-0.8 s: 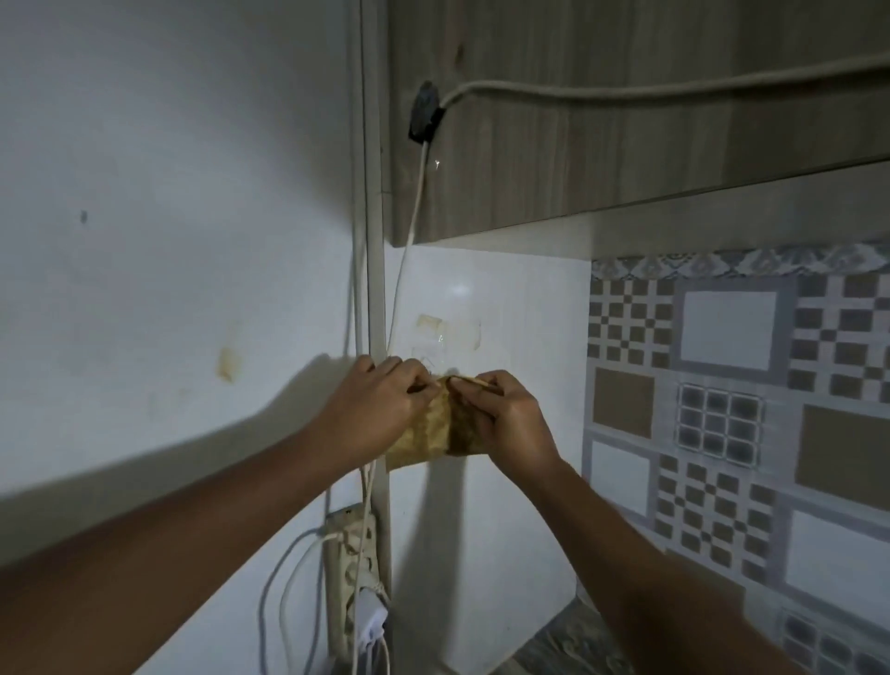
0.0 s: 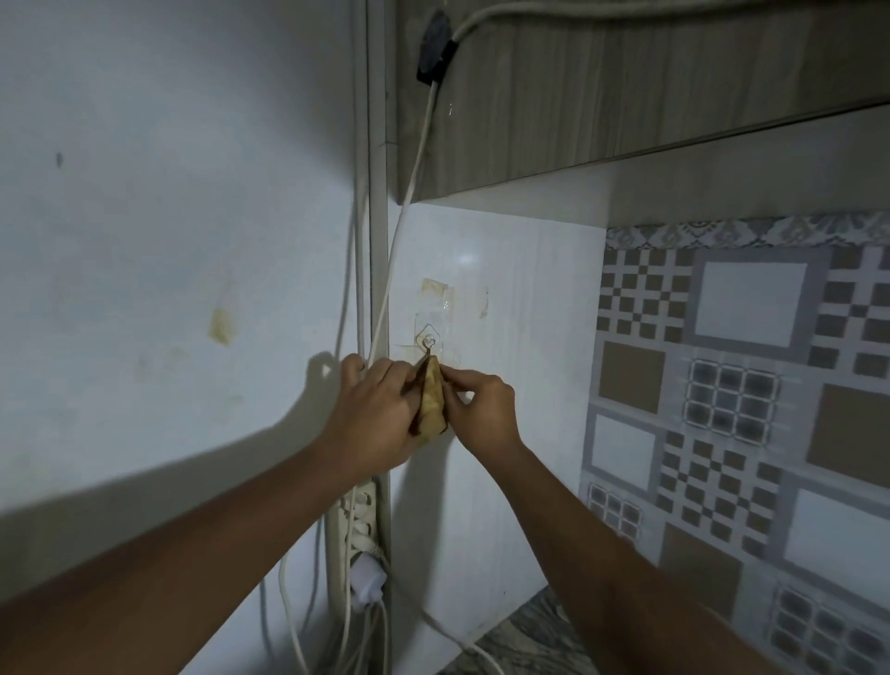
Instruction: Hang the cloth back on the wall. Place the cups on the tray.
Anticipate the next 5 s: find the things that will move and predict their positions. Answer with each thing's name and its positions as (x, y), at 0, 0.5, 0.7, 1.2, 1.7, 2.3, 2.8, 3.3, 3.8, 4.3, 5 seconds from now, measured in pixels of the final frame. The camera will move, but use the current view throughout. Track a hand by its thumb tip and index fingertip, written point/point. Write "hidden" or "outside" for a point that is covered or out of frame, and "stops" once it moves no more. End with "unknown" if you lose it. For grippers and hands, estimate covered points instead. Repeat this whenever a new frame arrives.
left hand: (409, 421)/(412, 402) (391, 493)/(380, 508) (404, 501)/(392, 514) (486, 528)/(479, 526) (555, 670)/(554, 634) outside outside outside outside outside outside
right hand: (441, 382)/(434, 368) (477, 433)/(460, 427) (475, 438)/(476, 419) (518, 488)/(524, 466) (590, 644)/(587, 636) outside outside outside outside outside outside

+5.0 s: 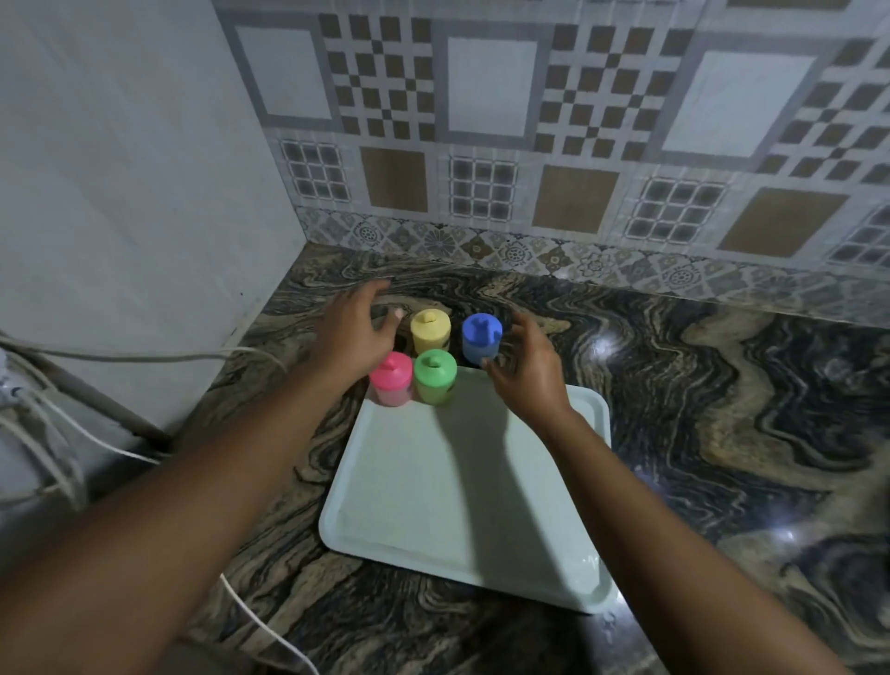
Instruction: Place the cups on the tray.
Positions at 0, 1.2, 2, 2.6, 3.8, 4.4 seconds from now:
pink lidded cup: (392, 377) (392, 377) (392, 377) (392, 377) (392, 377) (403, 326)
green lidded cup: (435, 376) (435, 376) (435, 376) (435, 376) (435, 376) (447, 325)
yellow lidded cup: (430, 330) (430, 331) (492, 365) (480, 383) (476, 387) (490, 333)
blue lidded cup: (481, 337) (481, 335) (539, 371) (523, 388) (521, 392) (535, 341)
pale green tray: (469, 482) (469, 482) (469, 482) (469, 482) (467, 483) (482, 424)
left hand: (400, 312)/(385, 285) (430, 350)/(439, 312) (499, 379)/(505, 339) (487, 397)/(490, 354) (360, 454)/(366, 439) (365, 397)/(371, 380)
right hand: (486, 363)/(514, 316) (474, 350)/(489, 316) (526, 390)/(544, 351) (509, 406)/(533, 366) (602, 526)/(605, 483) (622, 477)/(612, 427)

